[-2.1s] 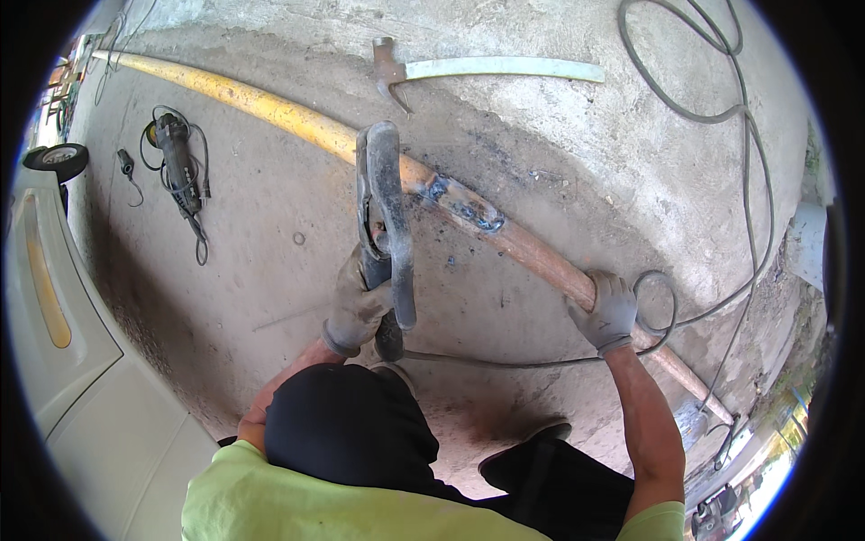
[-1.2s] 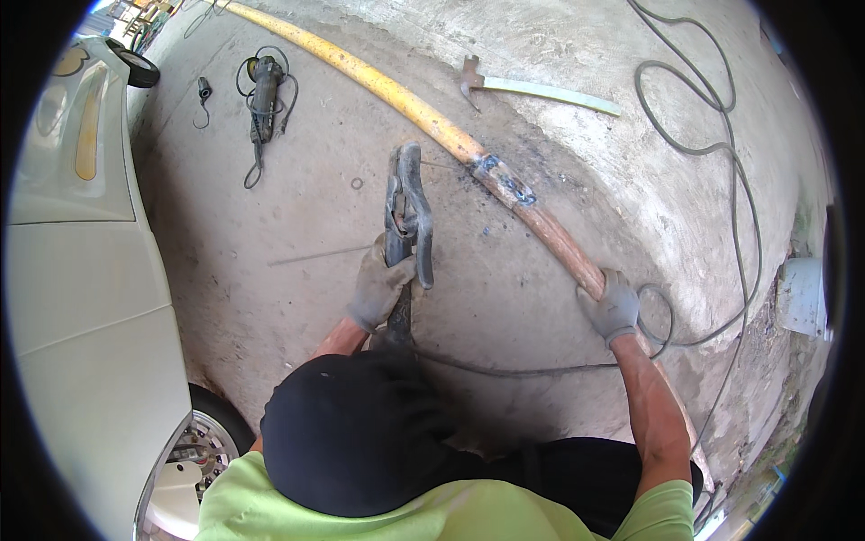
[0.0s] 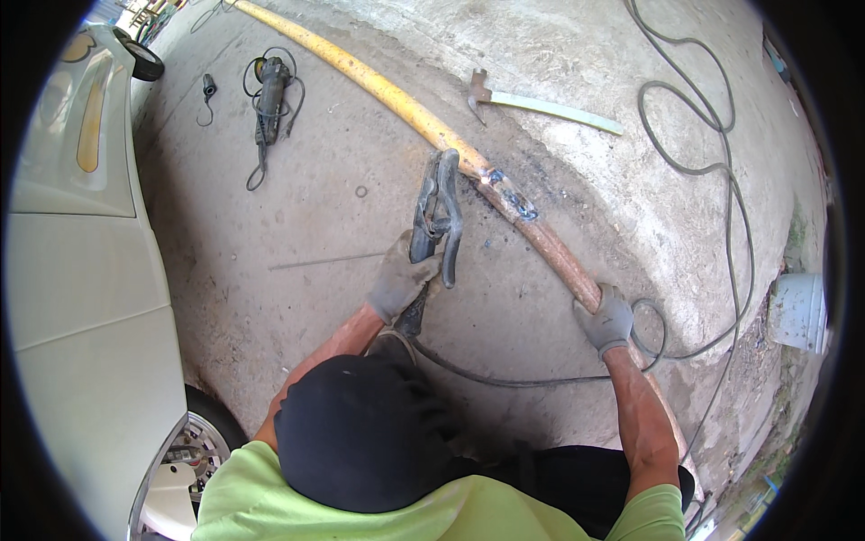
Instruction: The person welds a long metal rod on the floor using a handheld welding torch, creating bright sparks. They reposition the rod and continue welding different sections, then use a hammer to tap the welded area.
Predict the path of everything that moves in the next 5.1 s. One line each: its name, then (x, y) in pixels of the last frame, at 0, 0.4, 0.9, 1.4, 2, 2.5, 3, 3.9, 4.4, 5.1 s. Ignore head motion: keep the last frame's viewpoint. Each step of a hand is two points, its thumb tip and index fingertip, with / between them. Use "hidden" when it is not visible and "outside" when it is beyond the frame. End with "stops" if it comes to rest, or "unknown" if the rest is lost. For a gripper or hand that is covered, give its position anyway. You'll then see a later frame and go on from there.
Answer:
black welding electrode holder: (432, 230) (435, 230) (415, 236) (435, 231) (424, 233) (429, 227) (434, 220) (435, 223) (440, 222) (443, 225)
left hand: (439, 259)/(433, 245) (439, 259)/(430, 242) (424, 245)/(436, 243) (442, 261)/(432, 248) (441, 257)/(437, 251) (444, 252)/(442, 242) (451, 247)/(446, 235) (450, 250)/(444, 238) (450, 253)/(442, 235) (449, 257)/(446, 241)

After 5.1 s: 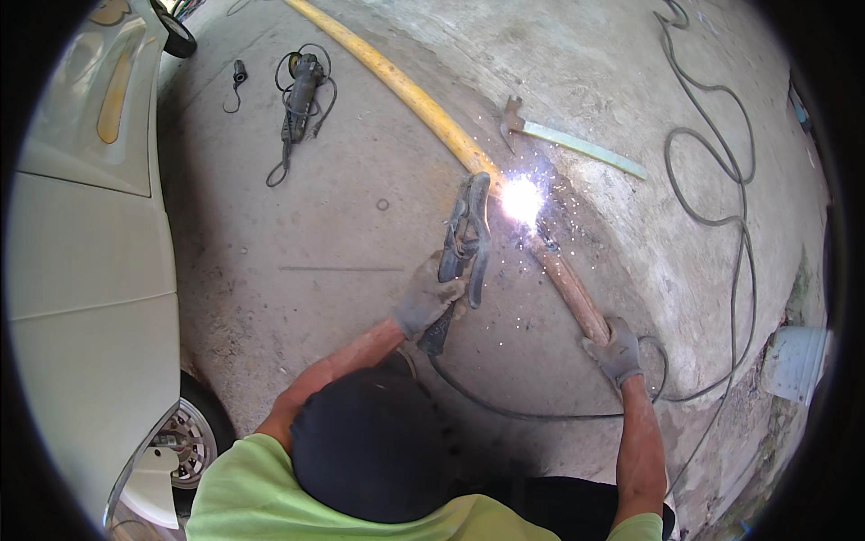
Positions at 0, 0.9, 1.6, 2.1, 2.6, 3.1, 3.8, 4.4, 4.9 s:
black welding electrode holder: (462, 249) (453, 255) (459, 255) (463, 253) (464, 253) (460, 252) (460, 254) (465, 257) (449, 261)

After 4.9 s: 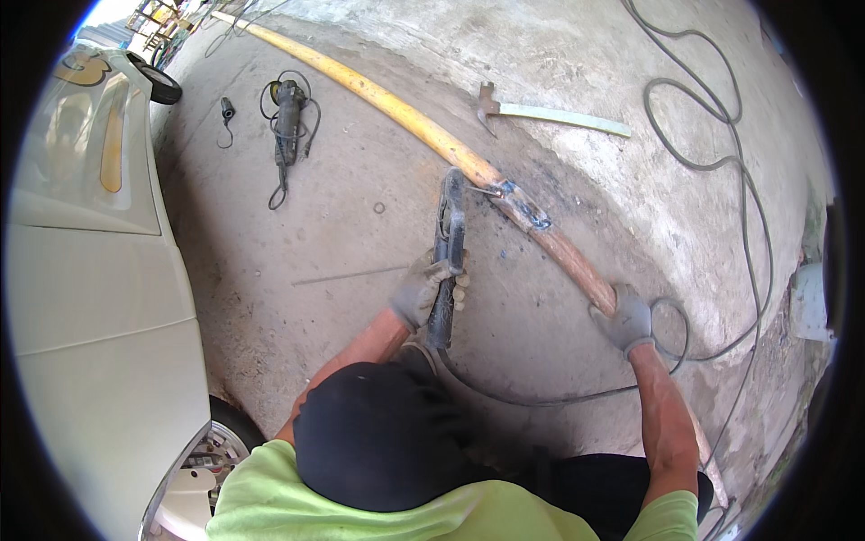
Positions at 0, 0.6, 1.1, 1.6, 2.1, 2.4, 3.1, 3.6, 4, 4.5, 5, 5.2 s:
black welding electrode holder: (447, 250) (467, 246) stops
left hand: (462, 263)/(464, 255) (475, 272)/(459, 254) stops

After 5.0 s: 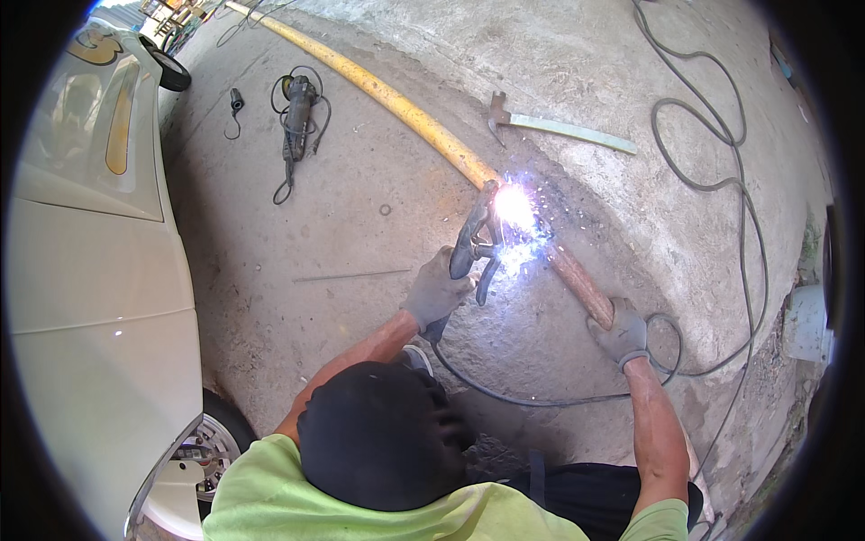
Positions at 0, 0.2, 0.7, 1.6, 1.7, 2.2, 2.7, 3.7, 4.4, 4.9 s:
black welding electrode holder: (470, 250) (473, 252) (478, 257) (480, 258) stops
left hand: (474, 278)/(457, 258) (477, 280)/(460, 261) (478, 287)/(464, 266) (482, 286)/(468, 270) stops

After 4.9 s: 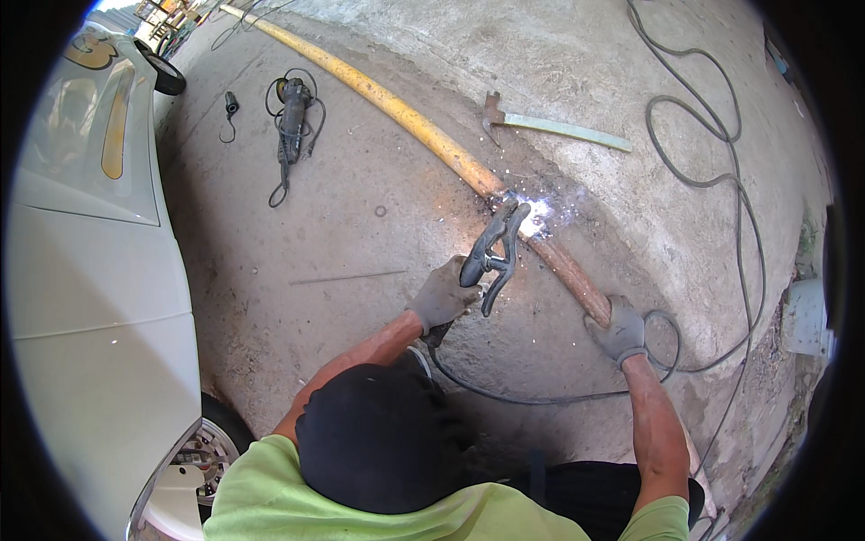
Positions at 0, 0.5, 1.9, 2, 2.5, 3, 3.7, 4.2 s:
left hand: (480, 288)/(469, 270) (482, 288)/(470, 271) (489, 291)/(478, 275) (489, 291)/(478, 276) (488, 294)/(480, 278) stops

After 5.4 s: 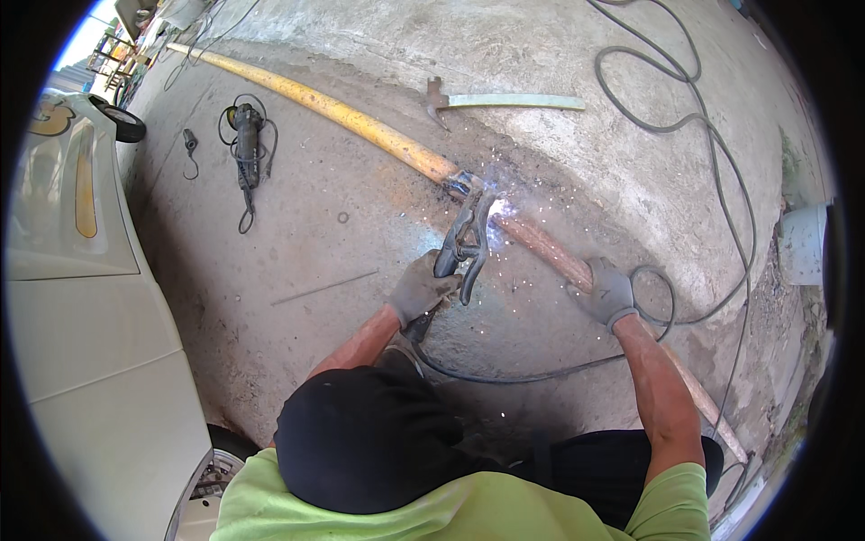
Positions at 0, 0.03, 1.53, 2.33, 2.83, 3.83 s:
black welding electrode holder: (457, 250) (457, 250) (407, 273) (416, 278) stops
thin welding electrode stick: (324, 287) (324, 287) (324, 287) (324, 287) (327, 290) (454, 297)
left hand: (460, 280)/(449, 266) (460, 280)/(449, 267) (420, 282)/(421, 278) (416, 304)/(405, 290) (342, 289)/(341, 279) (436, 309)/(443, 301)
right hand: (572, 289)/(584, 263) (572, 289)/(584, 263) (572, 288)/(584, 263) (573, 289)/(588, 260) (574, 290)/(588, 258) (644, 350)/(655, 319)

